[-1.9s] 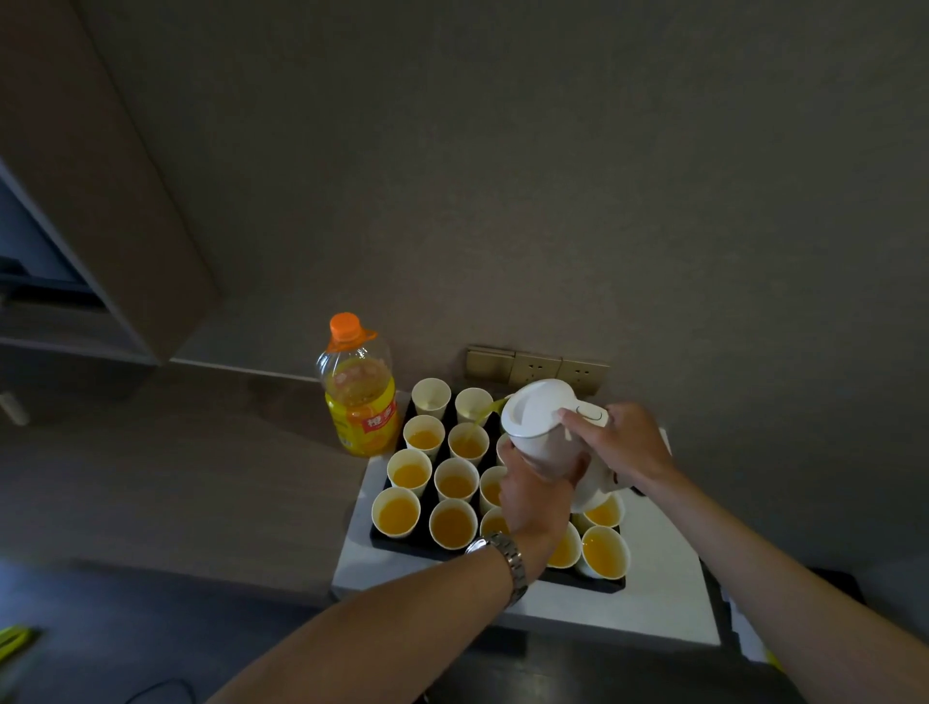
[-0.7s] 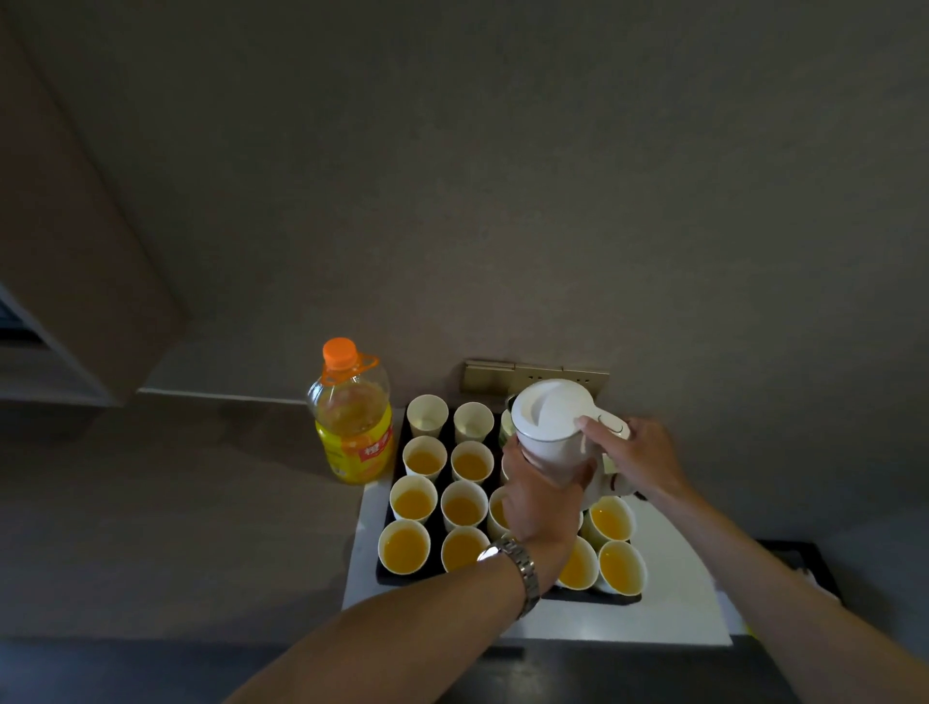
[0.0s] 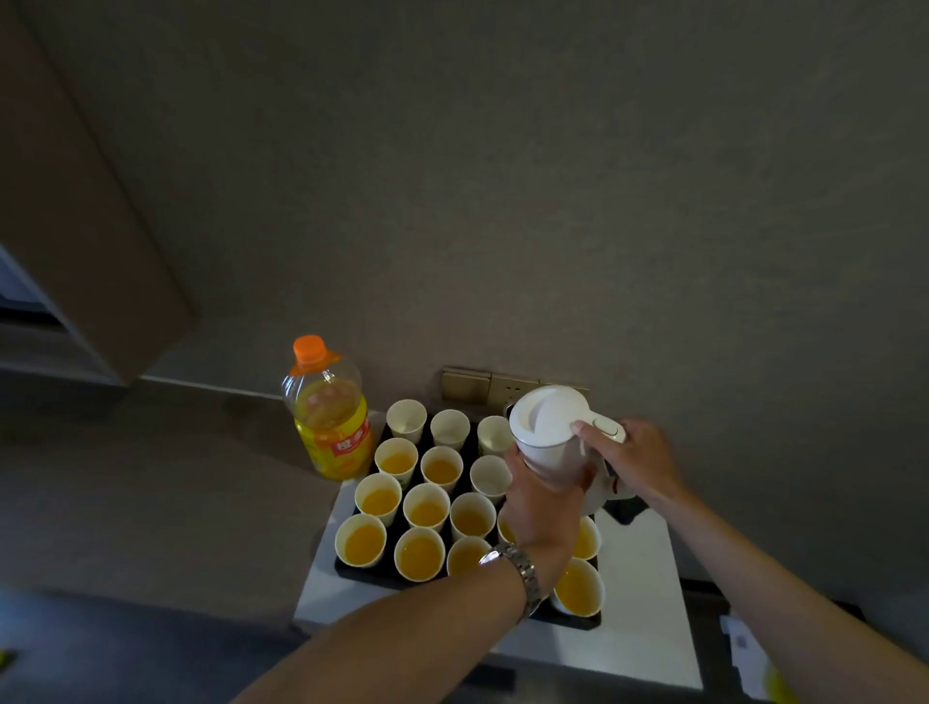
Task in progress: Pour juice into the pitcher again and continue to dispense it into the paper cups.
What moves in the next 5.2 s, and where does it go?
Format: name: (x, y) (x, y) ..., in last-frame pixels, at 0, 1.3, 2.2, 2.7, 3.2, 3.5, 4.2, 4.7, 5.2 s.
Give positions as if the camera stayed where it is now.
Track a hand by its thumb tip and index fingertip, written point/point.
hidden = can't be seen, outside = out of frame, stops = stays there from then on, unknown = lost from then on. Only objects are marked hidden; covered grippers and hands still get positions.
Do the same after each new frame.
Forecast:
white lidded pitcher: (559, 440) (589, 469) (591, 466) (583, 452) (598, 445) (621, 456) (652, 483) (651, 491) (652, 494)
left hand: (601, 457)/(523, 433) (628, 478)/(558, 469) (636, 471)/(558, 464) (631, 464)/(542, 445) (640, 464)/(563, 433) (663, 474)/(584, 449) (685, 493)/(619, 467) (668, 513)/(610, 480) (669, 518)/(617, 493)
right hand: (576, 425)/(596, 453) (590, 448)/(627, 473) (592, 446)/(627, 470) (589, 432)/(620, 461) (612, 433)/(633, 458) (635, 445)/(667, 474) (651, 466)/(674, 485) (646, 468)/(672, 488) (646, 472)/(671, 487)

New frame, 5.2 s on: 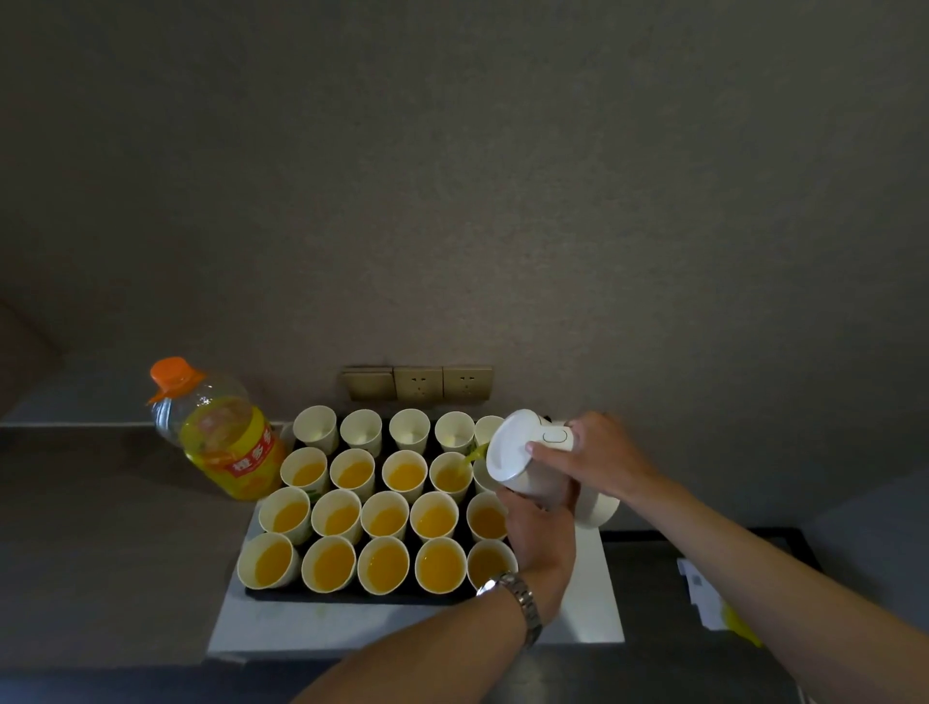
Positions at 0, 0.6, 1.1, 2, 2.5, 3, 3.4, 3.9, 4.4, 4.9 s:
white lidded pitcher: (544, 466) (540, 465) (535, 469) (564, 465) (583, 473) (589, 484) (587, 489) (587, 489) (576, 479) (562, 453)
left hand: (565, 486)/(517, 470) (552, 495)/(515, 472) (549, 494)/(502, 471) (604, 477)/(534, 460) (622, 481)/(548, 459) (613, 494)/(546, 472) (609, 498)/(548, 474) (605, 497)/(550, 473) (602, 487)/(544, 464) (589, 464)/(528, 447)
right hand: (526, 447)/(562, 457) (524, 446)/(563, 457) (520, 451)/(562, 464) (564, 448)/(592, 466) (569, 451)/(605, 470) (565, 460)/(615, 474) (559, 464)/(612, 471) (560, 461)/(612, 472) (553, 454)/(605, 468) (549, 429)/(591, 449)

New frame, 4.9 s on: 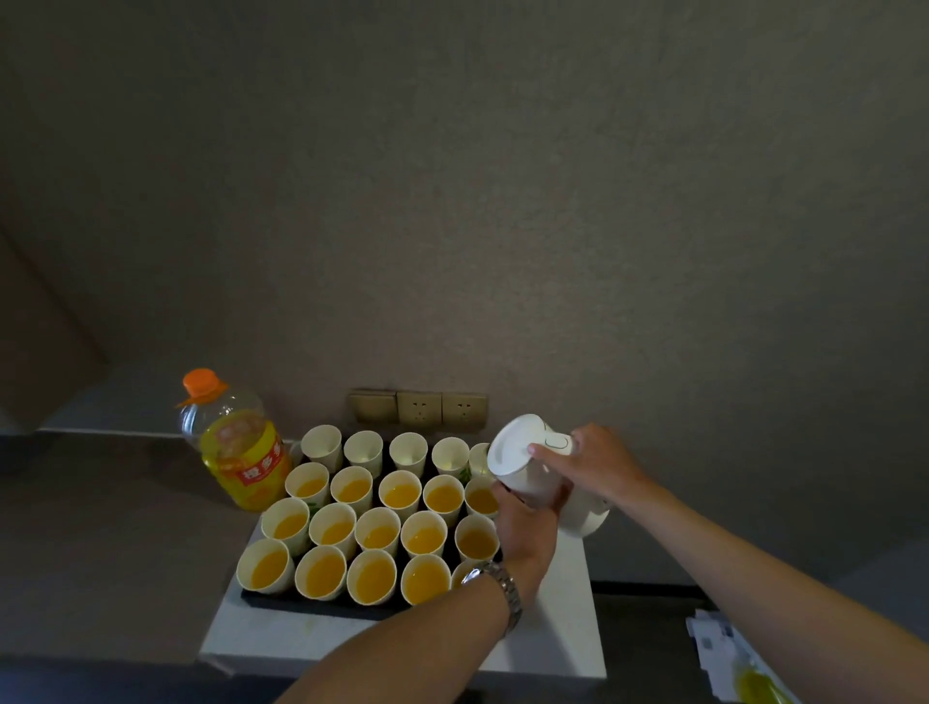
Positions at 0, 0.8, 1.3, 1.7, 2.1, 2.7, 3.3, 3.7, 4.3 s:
white lidded pitcher: (541, 472) (544, 437) (553, 454) (549, 460) (549, 463) (544, 455) (522, 433) (498, 424) (490, 430)
left hand: (567, 484)/(513, 467) (570, 443)/(526, 435) (573, 454)/(533, 452) (569, 459)/(536, 455) (567, 459)/(538, 458) (567, 455)/(532, 447) (546, 444)/(505, 433) (528, 426)/(482, 418) (510, 432)/(478, 426)
right hand: (527, 446)/(568, 469) (533, 411)/(571, 438) (526, 423)/(569, 437) (518, 429)/(561, 438) (517, 430)/(559, 441) (521, 423)/(563, 445) (509, 404)/(549, 432) (489, 396)/(529, 423) (470, 401)/(511, 420)

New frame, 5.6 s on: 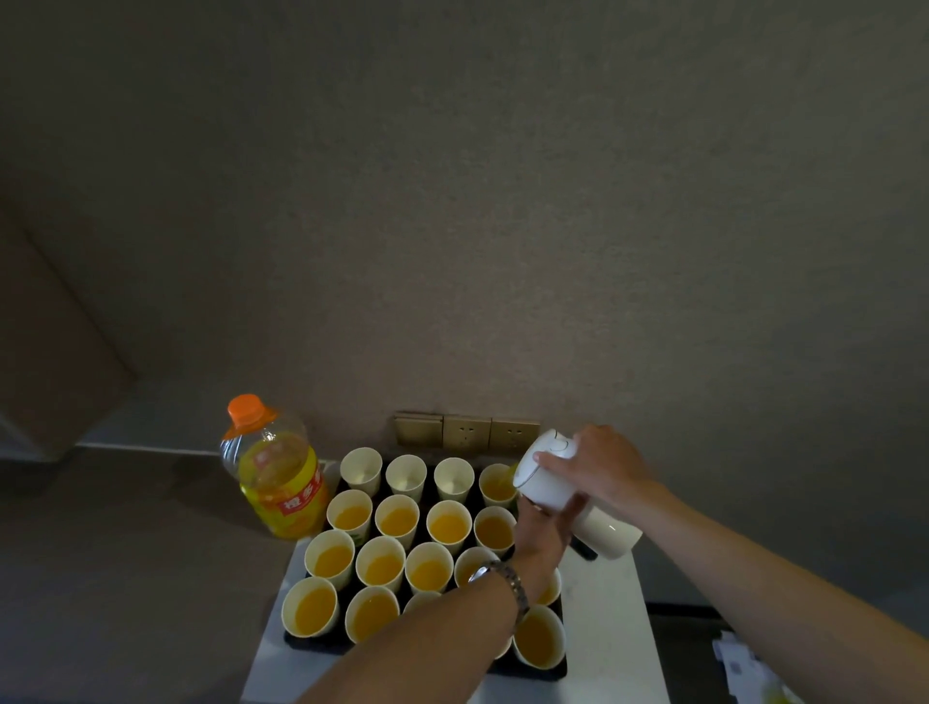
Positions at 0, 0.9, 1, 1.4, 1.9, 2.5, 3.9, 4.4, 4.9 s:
white lidded pitcher: (572, 491) (554, 467) (548, 463) (521, 454) (504, 458) (506, 473) (499, 471) (485, 452) (455, 448)
left hand: (598, 488)/(554, 481) (575, 481)/(525, 464) (575, 475)/(521, 459) (551, 464)/(498, 447) (527, 467)/(484, 458) (527, 472)/(489, 467) (521, 473)/(486, 468) (506, 467)/(468, 451) (479, 461)/(440, 446)
right hand: (534, 453)/(574, 457) (532, 434)/(578, 462) (530, 431)/(574, 459) (505, 426)/(549, 454) (477, 426)/(520, 451) (468, 441)/(511, 446) (462, 437)/(501, 435) (455, 420)/(498, 437) (426, 418)/(471, 438)

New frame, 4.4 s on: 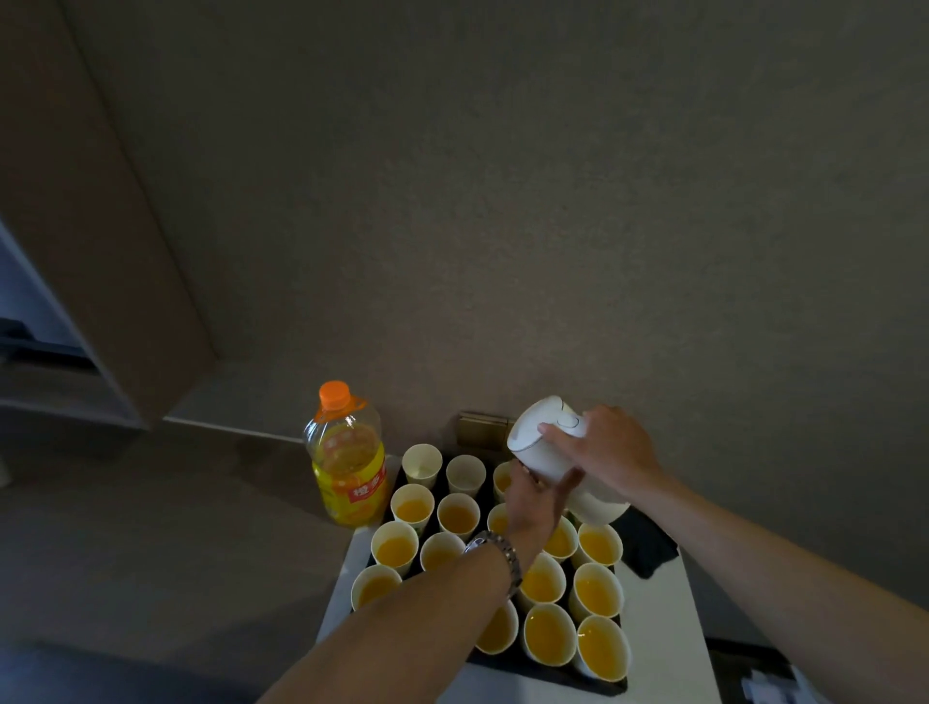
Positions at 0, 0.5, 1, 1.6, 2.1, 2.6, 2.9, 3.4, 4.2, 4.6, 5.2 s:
white lidded pitcher: (563, 457) (533, 451) (523, 460) (519, 472) (522, 475) (521, 475) (514, 468) (500, 457) (469, 455) (463, 459) (461, 460)
left hand: (583, 474)/(539, 455) (556, 466)/(511, 448) (545, 466)/(504, 458) (533, 471)/(512, 469) (534, 475)/(512, 471) (533, 471)/(511, 469) (532, 468)/(501, 462) (518, 472)/(486, 461) (487, 463)/(458, 455) (476, 453)/(461, 458) (468, 454)/(460, 462)
right hand: (540, 423)/(580, 444) (513, 418)/(552, 442) (492, 425)/(535, 436) (479, 431)/(518, 423) (477, 435)/(517, 422) (477, 433)/(515, 422) (479, 428)/(517, 426) (475, 420)/(516, 437) (439, 418)/(481, 431) (422, 418)/(466, 416) (413, 418)/(457, 407)

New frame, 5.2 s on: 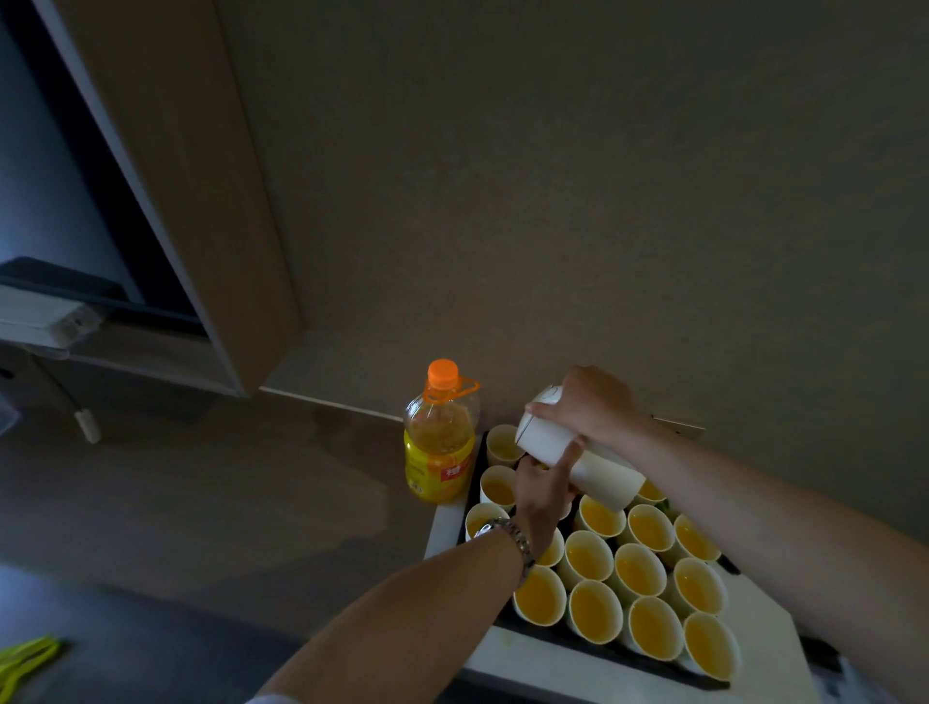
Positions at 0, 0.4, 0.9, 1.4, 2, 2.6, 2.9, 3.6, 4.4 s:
white lidded pitcher: (575, 449) (574, 448) (574, 446) (568, 439) (565, 421) (557, 428) (516, 441) (421, 497) (391, 520)
left hand: (585, 444)/(567, 450) (579, 441)/(566, 444) (581, 439)/(565, 443) (575, 439)/(558, 442) (594, 432)/(536, 412) (579, 460)/(517, 413) (539, 478)/(479, 418) (440, 539)/(388, 476) (402, 568)/(372, 495)
right hand: (525, 403)/(568, 393) (524, 400)/(564, 389) (525, 397)/(562, 381) (524, 393)/(565, 385) (555, 388)/(602, 403) (584, 362)/(579, 416) (541, 386)/(524, 421) (443, 453)/(427, 468) (409, 495)/(408, 495)

